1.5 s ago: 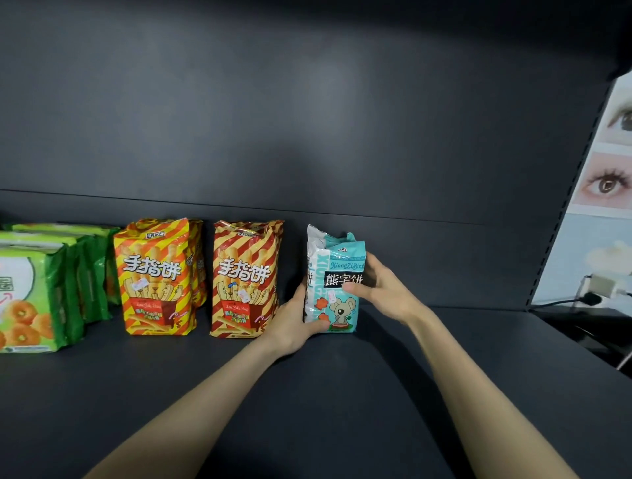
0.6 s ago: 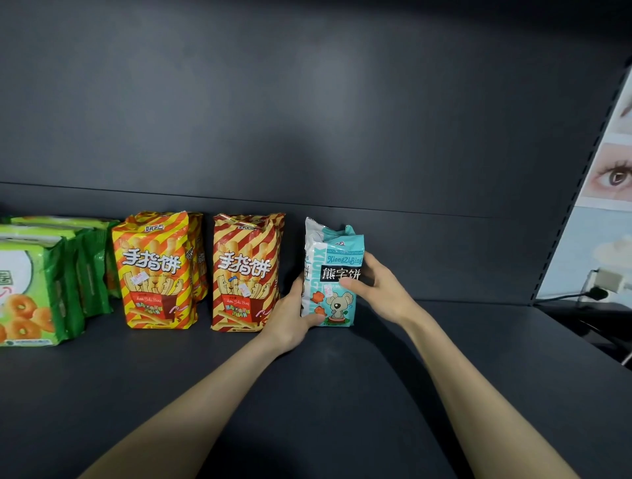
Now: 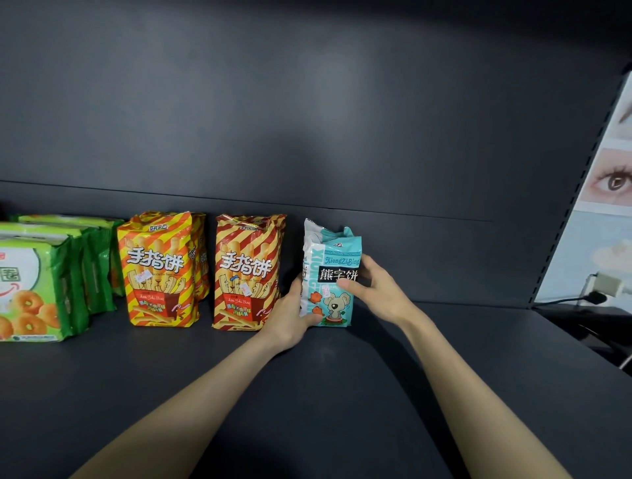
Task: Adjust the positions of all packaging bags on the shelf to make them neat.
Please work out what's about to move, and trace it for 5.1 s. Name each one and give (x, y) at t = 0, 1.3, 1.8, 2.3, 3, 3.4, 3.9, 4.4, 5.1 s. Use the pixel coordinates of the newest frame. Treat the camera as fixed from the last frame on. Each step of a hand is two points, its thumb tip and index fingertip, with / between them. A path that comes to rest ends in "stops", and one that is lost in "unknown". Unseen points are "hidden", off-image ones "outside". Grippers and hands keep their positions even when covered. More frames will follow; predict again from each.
left hand: (321, 313)/(311, 275) (168, 314)/(168, 282) (158, 324)/(161, 290) (215, 326)/(201, 275) (239, 306)/(230, 275) (237, 306)/(230, 278) (232, 306)/(227, 283) (160, 318)/(156, 302) (132, 313)/(123, 268)
right hand: (339, 281)/(345, 255) (259, 308)/(275, 274) (233, 317)/(258, 282) (238, 277)/(272, 242) (245, 255)/(263, 239) (243, 256)/(264, 239) (246, 261)/(271, 230) (229, 282)/(245, 248) (149, 270)/(180, 231)

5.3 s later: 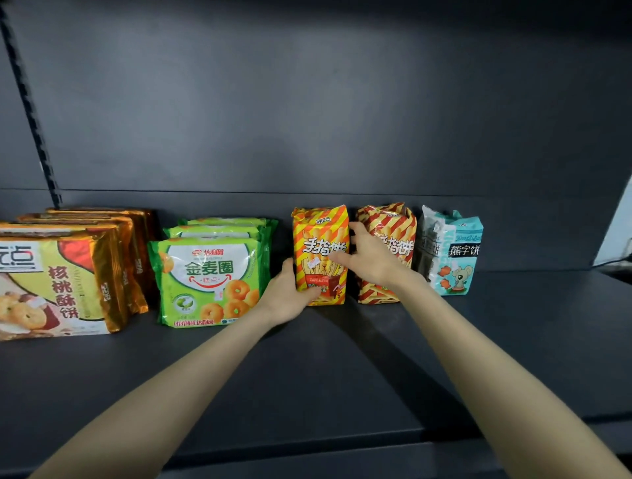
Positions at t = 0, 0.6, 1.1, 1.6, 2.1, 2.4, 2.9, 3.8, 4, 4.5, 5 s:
green wheat ring biscuit packs: (208, 279) (208, 279) (208, 279) (208, 279) (208, 279) (208, 279) (210, 278) (226, 276) stops
left hand: (321, 284)/(299, 255) (316, 281)/(299, 257) (312, 280)/(296, 258) (313, 279)/(295, 260) (268, 310)/(260, 298) (183, 312)/(165, 292) (182, 319)/(168, 277) (194, 320)/(185, 266) (196, 317)/(185, 260) (201, 311)/(190, 257) (201, 314)/(194, 263)
right hand: (329, 250)/(344, 222) (322, 240)/(332, 225) (319, 239)/(329, 227) (330, 255)/(340, 225) (309, 282)/(310, 254) (252, 289)/(263, 251) (229, 293)/(248, 229) (229, 288)/(245, 225) (229, 289)/(242, 232) (219, 273)/(259, 218) (217, 266)/(251, 218)

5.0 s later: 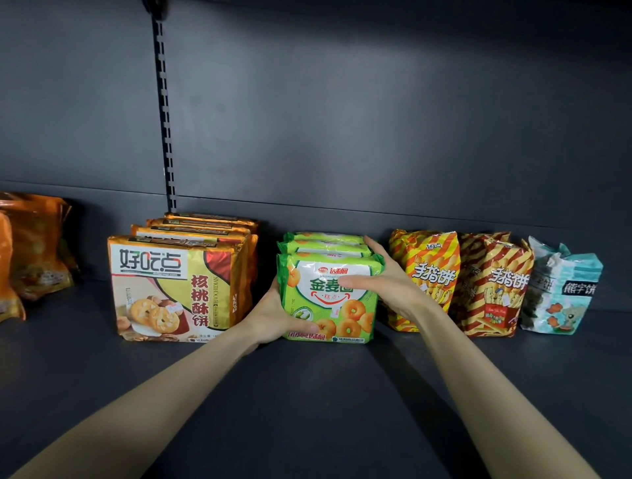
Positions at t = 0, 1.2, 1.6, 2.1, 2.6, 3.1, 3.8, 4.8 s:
orange Want Want cracker bags: (27, 252) (27, 252) (27, 252) (27, 252) (27, 252) (27, 252) (6, 262) (38, 267)
left hand: (317, 332)/(300, 277) (319, 330)/(295, 288) (298, 314)/(274, 304) (315, 291)/(299, 249) (140, 331)/(144, 246) outside outside outside
right hand: (339, 285)/(360, 237) (342, 282)/(363, 242) (365, 290)/(370, 245) (400, 274)/(399, 229) (280, 316)/(290, 255) outside outside outside/(37, 228)

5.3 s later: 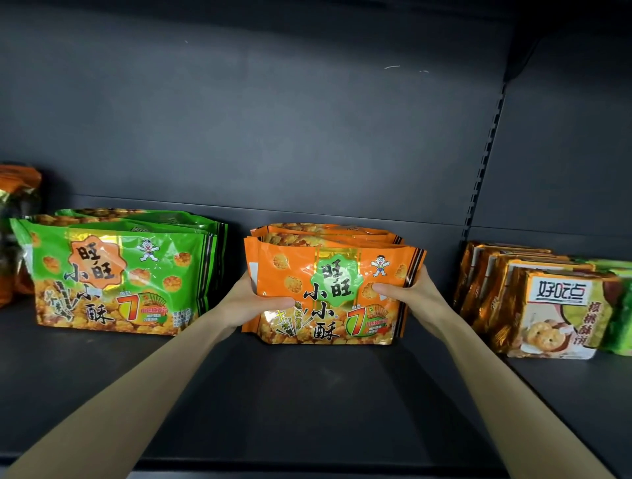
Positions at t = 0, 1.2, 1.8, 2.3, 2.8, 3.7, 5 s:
green Want Want cracker bags: (116, 276) (116, 276) (116, 276) (116, 276) (116, 276) (138, 275) (125, 275)
left hand: (293, 304)/(281, 271) (283, 303)/(268, 271) (270, 299)/(232, 285) (233, 296)/(215, 271) (40, 303)/(42, 258) (56, 290)/(50, 247) (36, 288)/(52, 257)
right hand: (369, 290)/(390, 260) (360, 289)/(383, 258) (377, 302)/(401, 267) (361, 298)/(370, 255) (178, 301)/(201, 257) (143, 283)/(204, 252) (129, 280)/(187, 251)

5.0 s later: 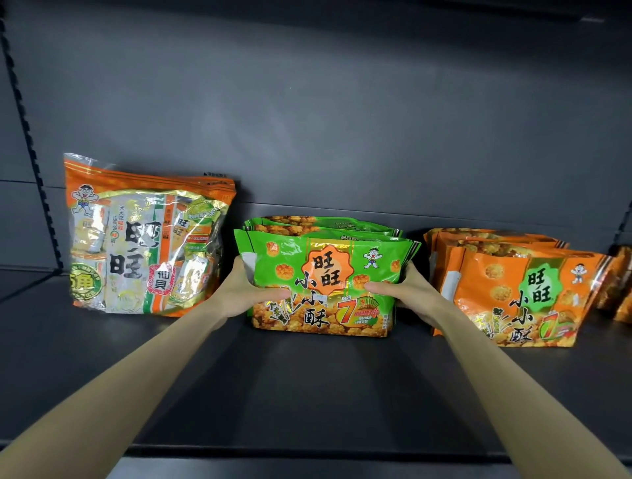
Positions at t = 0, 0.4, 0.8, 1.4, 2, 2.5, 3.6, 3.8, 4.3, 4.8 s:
left hand: (293, 296)/(259, 265) (288, 293)/(247, 272) (278, 311)/(253, 296) (412, 342)/(389, 281) outside outside outside outside outside outside
right hand: (363, 288)/(379, 258) (363, 289)/(391, 265) (391, 316)/(412, 276) (521, 337)/(517, 286) outside outside outside outside outside outside

